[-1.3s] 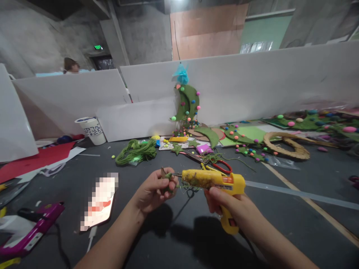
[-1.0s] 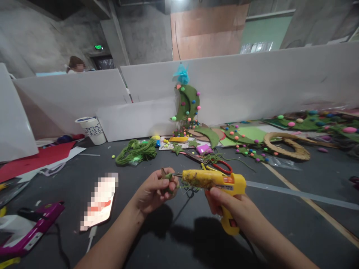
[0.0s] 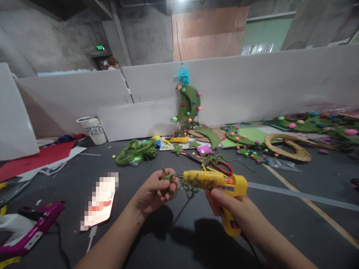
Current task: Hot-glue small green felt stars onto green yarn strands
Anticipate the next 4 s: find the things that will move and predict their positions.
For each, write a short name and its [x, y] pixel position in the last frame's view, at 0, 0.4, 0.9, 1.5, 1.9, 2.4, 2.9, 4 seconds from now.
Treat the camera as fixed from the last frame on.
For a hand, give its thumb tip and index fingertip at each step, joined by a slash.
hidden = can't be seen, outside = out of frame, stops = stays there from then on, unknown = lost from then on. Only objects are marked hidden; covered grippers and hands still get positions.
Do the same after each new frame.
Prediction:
yellow hot glue gun: [220, 185] [219, 184] [188, 209] [192, 212] stops
small brown star partly wrapped in green: [168, 176] [171, 177] [161, 163] [177, 182] [177, 179] [180, 183] [180, 181] [176, 175]
left hand: [171, 183]/[172, 180] [174, 180]/[175, 177] [167, 167]/[167, 164] [183, 189]/[182, 186] [185, 186]/[183, 181] [188, 189]/[186, 184] [189, 185]/[187, 183] [184, 180]/[183, 178]
right hand: [208, 190]/[219, 211] [206, 188]/[207, 193] [201, 221]/[194, 214] [195, 180]/[187, 181] [196, 182]/[189, 182] [193, 180]/[192, 182] [194, 179]/[194, 185] [195, 180]/[189, 177]

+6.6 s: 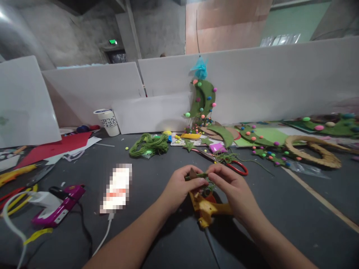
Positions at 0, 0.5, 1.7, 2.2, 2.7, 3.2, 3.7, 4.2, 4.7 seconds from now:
small brown star partly wrapped in green: [195, 175] [193, 171] [191, 171] [191, 169] [191, 170] [192, 172] [199, 186] [199, 185] [193, 174]
loose green yarn strand: [208, 188] [209, 184] [211, 183] [204, 177] [204, 177] [202, 182] [210, 184] [212, 191] [208, 189]
left hand: [205, 179]/[202, 177] [201, 176]/[198, 173] [201, 175]/[197, 171] [200, 173]/[197, 169] [201, 173]/[198, 169] [202, 175]/[199, 172] [210, 196]/[207, 193] [210, 193]/[207, 188] [204, 179]/[203, 177]
right hand: [210, 174]/[208, 177] [212, 171]/[214, 173] [219, 165]/[221, 177] [203, 181]/[201, 172] [201, 182]/[201, 175] [207, 182]/[202, 184] [213, 187]/[214, 192] [211, 187]/[213, 190] [206, 184]/[206, 186]

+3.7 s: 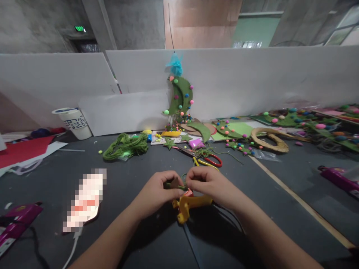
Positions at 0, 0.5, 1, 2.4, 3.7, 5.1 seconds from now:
small brown star partly wrapped in green: [174, 185] [175, 184] [169, 174] [168, 173] [168, 173] [172, 183]
loose green yarn strand: [185, 181] [187, 188] [183, 186] [179, 183] [179, 184] [183, 189]
left hand: [185, 193]/[183, 191] [185, 190]/[182, 185] [179, 177]/[179, 175] [178, 176]/[177, 174] [178, 175]/[179, 173] [183, 191]/[180, 190]
right hand: [188, 184]/[189, 188] [186, 184]/[188, 186] [182, 181]/[182, 184] [182, 181]/[178, 185] [182, 181]/[181, 186] [183, 181]/[184, 186]

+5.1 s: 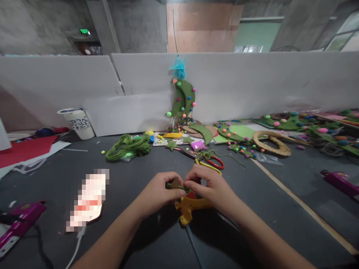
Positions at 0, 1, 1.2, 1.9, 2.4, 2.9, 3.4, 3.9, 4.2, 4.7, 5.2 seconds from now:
small brown star partly wrapped in green: [176, 185] [173, 180] [174, 183] [162, 172] [155, 165] [156, 165] [155, 165] [155, 164] [156, 164] [157, 165] [158, 166]
loose green yarn strand: [186, 190] [183, 187] [185, 190] [184, 181] [184, 179] [186, 176] [186, 176] [191, 174] stops
left hand: [186, 193]/[183, 191] [181, 184]/[179, 185] [184, 192]/[181, 192] [168, 174]/[165, 171] [158, 165]/[155, 162] [159, 165]/[156, 163] [159, 166]/[156, 163] [159, 164]/[155, 163] [159, 164]/[156, 164] [162, 166]/[158, 164] [163, 166]/[160, 165]
right hand: [186, 183]/[187, 187] [187, 181]/[186, 186] [186, 183]/[187, 188] [180, 185]/[181, 188] [183, 172]/[181, 173] [188, 171]/[188, 170] [187, 169]/[188, 172] [191, 165]/[192, 167] [189, 166]/[191, 170] [190, 165]/[192, 169] [192, 164]/[195, 167]

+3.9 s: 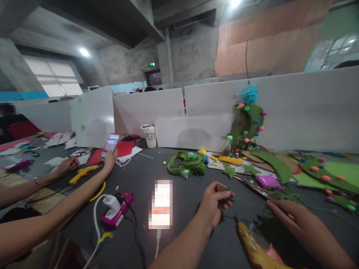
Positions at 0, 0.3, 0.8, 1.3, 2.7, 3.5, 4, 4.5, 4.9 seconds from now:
small brown star partly wrapped in green: [225, 192] [226, 192] [228, 194] [229, 196] [246, 196] [245, 195] [250, 205] [262, 211] [246, 195]
loose green yarn strand: [267, 217] [266, 217] [267, 216] [267, 215] [280, 212] [262, 214] [269, 221] [277, 223] [260, 212]
left hand: [231, 194]/[224, 190] [233, 195]/[225, 191] [236, 198]/[227, 193] [239, 199]/[230, 194] [261, 201]/[250, 197] [257, 199]/[249, 197] [264, 216]/[257, 213] [276, 222]/[269, 219] [258, 200]/[252, 201]
right hand: [269, 206]/[266, 208] [265, 207]/[265, 210] [267, 206]/[267, 210] [269, 205]/[269, 209] [292, 202]/[278, 190] [261, 206]/[254, 204] [267, 208]/[267, 212] [275, 216]/[275, 218] [261, 205]/[256, 207]

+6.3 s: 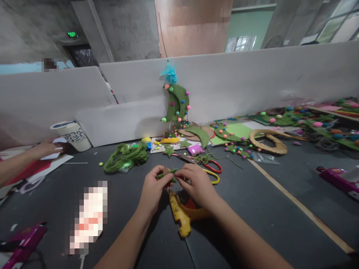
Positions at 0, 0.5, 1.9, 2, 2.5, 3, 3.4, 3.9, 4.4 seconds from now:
small brown star partly wrapped in green: [166, 173] [170, 180] [173, 182] [173, 182] [168, 172] [170, 178] [174, 181] [160, 170] [165, 173]
loose green yarn strand: [177, 182] [181, 189] [185, 191] [186, 192] [178, 183] [180, 190] [185, 190] [188, 179] [178, 181]
left hand: [174, 174]/[170, 176] [178, 187]/[174, 187] [180, 189]/[175, 189] [182, 190]/[176, 189] [175, 176]/[171, 176] [177, 184]/[174, 184] [181, 187]/[178, 185] [168, 172]/[164, 172] [172, 175]/[168, 176]
right hand: [178, 177]/[176, 180] [180, 179]/[181, 183] [180, 181]/[181, 183] [181, 181]/[182, 183] [178, 176]/[178, 180] [180, 177]/[179, 180] [182, 179]/[183, 181] [194, 170]/[188, 163] [176, 184]/[172, 175]

